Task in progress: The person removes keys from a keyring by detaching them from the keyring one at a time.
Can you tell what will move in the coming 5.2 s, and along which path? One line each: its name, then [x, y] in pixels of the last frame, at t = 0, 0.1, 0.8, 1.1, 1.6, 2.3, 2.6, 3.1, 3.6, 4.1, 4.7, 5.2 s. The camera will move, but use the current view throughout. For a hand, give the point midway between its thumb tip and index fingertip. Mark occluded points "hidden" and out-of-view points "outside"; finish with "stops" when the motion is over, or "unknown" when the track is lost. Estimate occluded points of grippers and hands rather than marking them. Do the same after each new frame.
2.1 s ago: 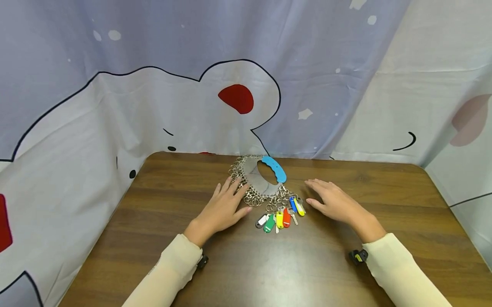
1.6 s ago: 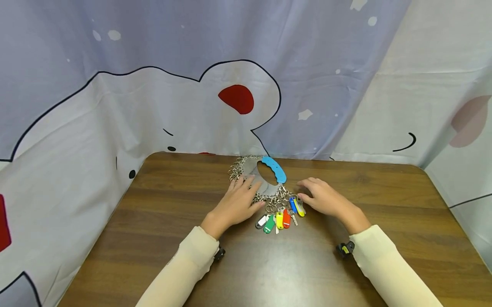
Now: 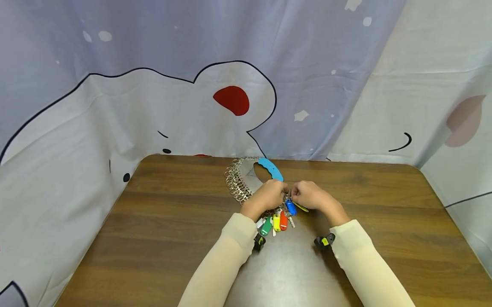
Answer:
key with yellow tag: [301, 207] [301, 207] [289, 206] [287, 204] [286, 204] [285, 201] [284, 201] stops
right hand: [290, 197] [290, 197] [288, 193] [287, 192] [286, 193] [285, 190] [284, 190] [281, 191] stops

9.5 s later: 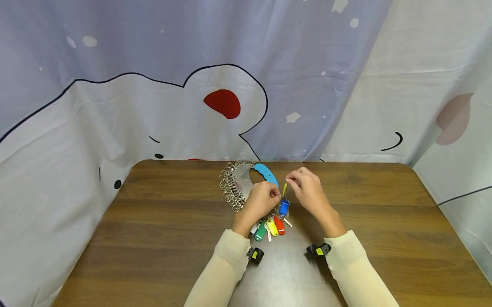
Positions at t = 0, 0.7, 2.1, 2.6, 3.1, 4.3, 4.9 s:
key with yellow tag: [284, 189] [294, 182] [350, 170] hidden hidden [335, 175] [335, 175]
left hand: [276, 196] [277, 194] [264, 191] [259, 204] [257, 209] [262, 202] [268, 199]
right hand: [283, 179] [294, 172] [346, 162] unknown

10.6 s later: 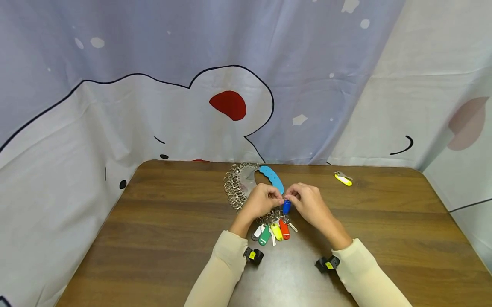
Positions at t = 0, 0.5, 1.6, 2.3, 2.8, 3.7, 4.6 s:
key with blue tag: [287, 207] [286, 207] [305, 190] [328, 183] [359, 181] [352, 190] hidden
left hand: [279, 201] [280, 200] [283, 200] [287, 202] [270, 198] [254, 198] [255, 204]
right hand: [282, 195] [282, 195] [301, 181] [326, 172] [355, 171] [340, 181] [324, 179]

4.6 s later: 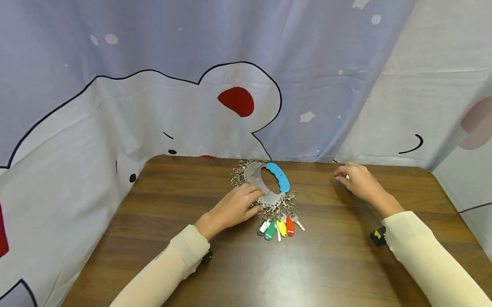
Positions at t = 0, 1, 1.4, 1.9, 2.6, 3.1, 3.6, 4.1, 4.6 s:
key with red tag: [290, 227] [290, 227] [289, 224] [289, 220] [287, 215] [287, 212] stops
left hand: [261, 200] [273, 199] [279, 198] [283, 200] stops
right hand: [330, 177] [288, 211] [290, 211] [288, 206] [287, 201] [285, 199] [285, 197] stops

